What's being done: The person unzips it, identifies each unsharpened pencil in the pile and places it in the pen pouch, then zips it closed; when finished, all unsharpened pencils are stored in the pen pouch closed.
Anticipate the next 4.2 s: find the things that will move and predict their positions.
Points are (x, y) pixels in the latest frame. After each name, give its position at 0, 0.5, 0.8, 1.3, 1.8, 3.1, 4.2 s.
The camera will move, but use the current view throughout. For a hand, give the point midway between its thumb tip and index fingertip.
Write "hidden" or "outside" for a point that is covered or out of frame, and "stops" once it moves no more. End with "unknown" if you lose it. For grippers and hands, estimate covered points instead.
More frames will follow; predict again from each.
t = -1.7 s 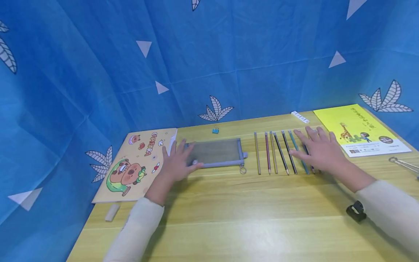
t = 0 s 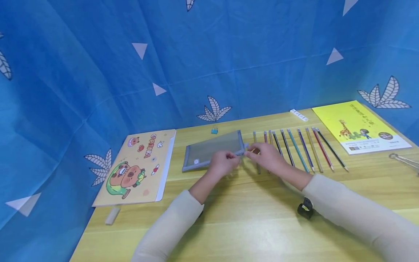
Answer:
gray mesh zipper pen pouch: (213, 150) (215, 149) (215, 149) (213, 150) (218, 147) (233, 133) (224, 151)
left hand: (240, 161) (240, 161) (240, 160) (238, 158) (235, 157) (189, 153) (186, 177)
right hand: (246, 152) (246, 147) (246, 148) (245, 148) (250, 148) (271, 135) (256, 148)

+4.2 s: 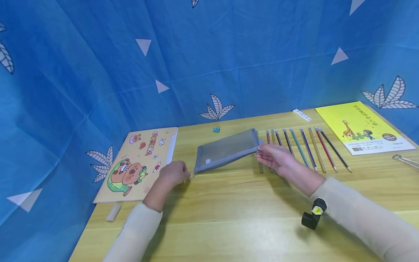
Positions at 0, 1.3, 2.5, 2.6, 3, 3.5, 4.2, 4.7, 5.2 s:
gray mesh zipper pen pouch: (227, 150) (227, 157) (211, 150) (211, 149) (210, 150) (211, 150) (211, 149) (211, 152) (216, 152)
yellow unsharpened pencil: (317, 150) (317, 150) (317, 150) (317, 150) (317, 150) (317, 150) (318, 150) (315, 143) (275, 138)
left hand: (188, 175) (213, 158) (200, 149) (200, 149) (200, 148) (201, 148) (201, 148) (201, 148) (207, 149)
right hand: (259, 147) (258, 147) (332, 134) (333, 134) (325, 138) (317, 146) (317, 153) (314, 142) (274, 139)

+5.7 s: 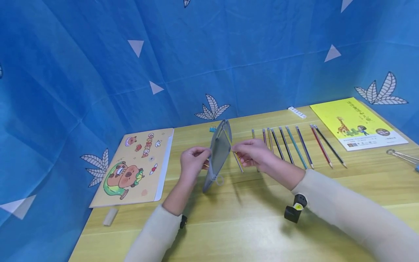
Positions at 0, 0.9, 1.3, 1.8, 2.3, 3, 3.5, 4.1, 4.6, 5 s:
yellow unsharpened pencil: (233, 150) (225, 162) hidden hidden hidden hidden hidden hidden hidden hidden
teal unsharpened pencil: (297, 148) (297, 148) (297, 148) (297, 148) (297, 148) (296, 147) (295, 150) (283, 144) (252, 140) (231, 136)
left hand: (212, 150) (223, 154) (219, 153) (212, 151) (208, 151) (209, 152) stops
right hand: (234, 149) (226, 152) (227, 152) (259, 147) (294, 139) (296, 142) (294, 148) (282, 140) (252, 137) (233, 133)

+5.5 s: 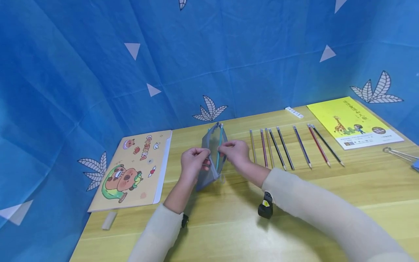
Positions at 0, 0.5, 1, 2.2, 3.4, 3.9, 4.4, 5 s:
dark unsharpened pencil: (285, 148) (285, 148) (285, 148) (285, 149) (244, 129) (224, 141) (217, 147) hidden
right hand: (221, 147) (221, 151) (253, 140) (284, 147) (245, 126) (225, 138) (218, 151) (235, 141)

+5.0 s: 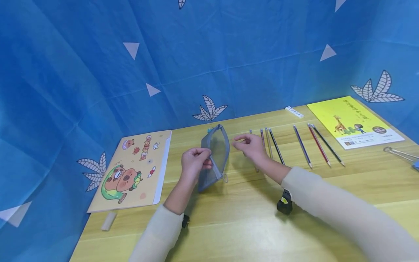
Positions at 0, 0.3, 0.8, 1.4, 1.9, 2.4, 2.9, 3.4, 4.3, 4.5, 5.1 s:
yellow unsharpened pencil: (269, 146) (269, 146) (269, 146) (269, 150) (269, 150) (256, 139) (232, 134) (216, 147) hidden hidden hidden
yellow unsharpened pencil: (251, 132) (251, 132) (251, 132) (251, 132) (251, 132) (251, 132) (251, 132) (251, 132) (251, 132) (251, 132) (254, 151)
right hand: (235, 141) (251, 138) (267, 141) (268, 145) (270, 149) (256, 137) (234, 131) (223, 146) (233, 142) (247, 140) (252, 145)

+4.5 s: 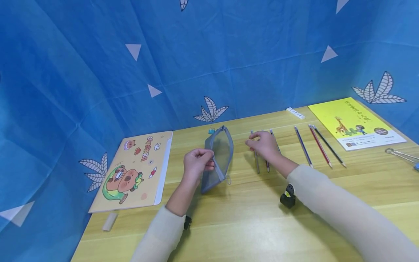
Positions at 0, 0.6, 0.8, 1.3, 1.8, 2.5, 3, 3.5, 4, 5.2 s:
yellow unsharpened pencil: (256, 159) (255, 152) (254, 152) (254, 152) (241, 135) (225, 147) hidden hidden hidden hidden
left hand: (214, 153) (215, 153) (215, 153) (215, 153) (215, 153) (215, 152) (216, 152) (214, 152) (213, 152) (225, 179)
right hand: (248, 140) (253, 146) (253, 149) (254, 150) (241, 132) (226, 147) (225, 149) (232, 159) (231, 185) (232, 173)

